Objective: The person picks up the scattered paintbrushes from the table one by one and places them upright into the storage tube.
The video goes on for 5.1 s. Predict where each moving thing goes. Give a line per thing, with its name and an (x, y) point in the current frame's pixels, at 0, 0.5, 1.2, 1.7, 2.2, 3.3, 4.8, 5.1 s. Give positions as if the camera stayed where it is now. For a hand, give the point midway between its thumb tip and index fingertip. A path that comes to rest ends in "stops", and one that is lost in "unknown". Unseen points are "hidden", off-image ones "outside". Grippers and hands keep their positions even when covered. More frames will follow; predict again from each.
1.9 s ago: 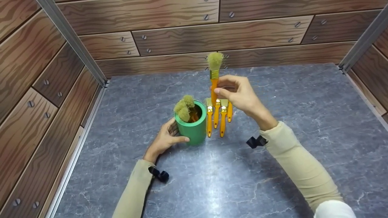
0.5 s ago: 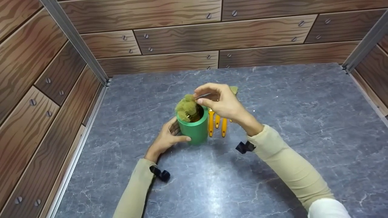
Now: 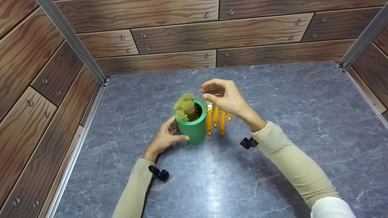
orange-handled paintbrush: (230, 109) (230, 109) (230, 109) (230, 102) (232, 101) (234, 85) (203, 84) (195, 89)
right hand: (207, 96) (219, 94) (232, 103) (234, 108) (237, 108) (238, 96) (208, 96) (201, 102)

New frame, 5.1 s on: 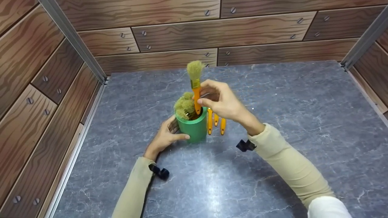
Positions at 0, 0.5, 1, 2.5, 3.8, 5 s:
orange-handled paintbrush: (224, 121) (224, 121) (224, 121) (224, 115) (226, 101) (208, 81)
right hand: (202, 101) (199, 104) (206, 102) (228, 120) (232, 110) (213, 95)

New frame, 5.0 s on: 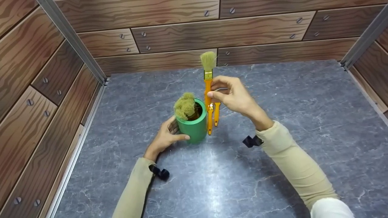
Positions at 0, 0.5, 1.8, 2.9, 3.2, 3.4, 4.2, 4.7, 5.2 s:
orange-handled paintbrush: (208, 82) (200, 87) (194, 114) stops
orange-handled paintbrush: (217, 109) (217, 109) (217, 109) (217, 108) (217, 108) (217, 107) (220, 106) (220, 104) (219, 94)
right hand: (213, 95) (205, 100) (204, 100) (221, 111) (222, 114) (222, 113) (225, 114) (226, 112) (224, 104)

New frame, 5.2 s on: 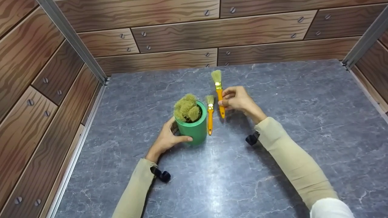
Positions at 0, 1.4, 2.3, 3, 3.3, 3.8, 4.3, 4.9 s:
orange-handled paintbrush: (219, 94) (209, 82) hidden hidden hidden hidden hidden hidden
right hand: (224, 104) (214, 93) (204, 103) (208, 99) (210, 99) (213, 108) (216, 121) (217, 123)

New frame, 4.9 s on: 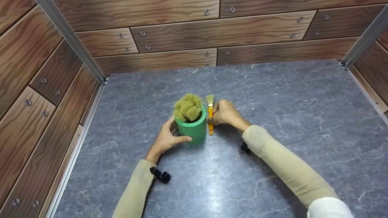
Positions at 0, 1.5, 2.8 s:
orange-handled paintbrush: (210, 114) (213, 86) (199, 107)
right hand: (216, 123) (218, 99) (205, 103)

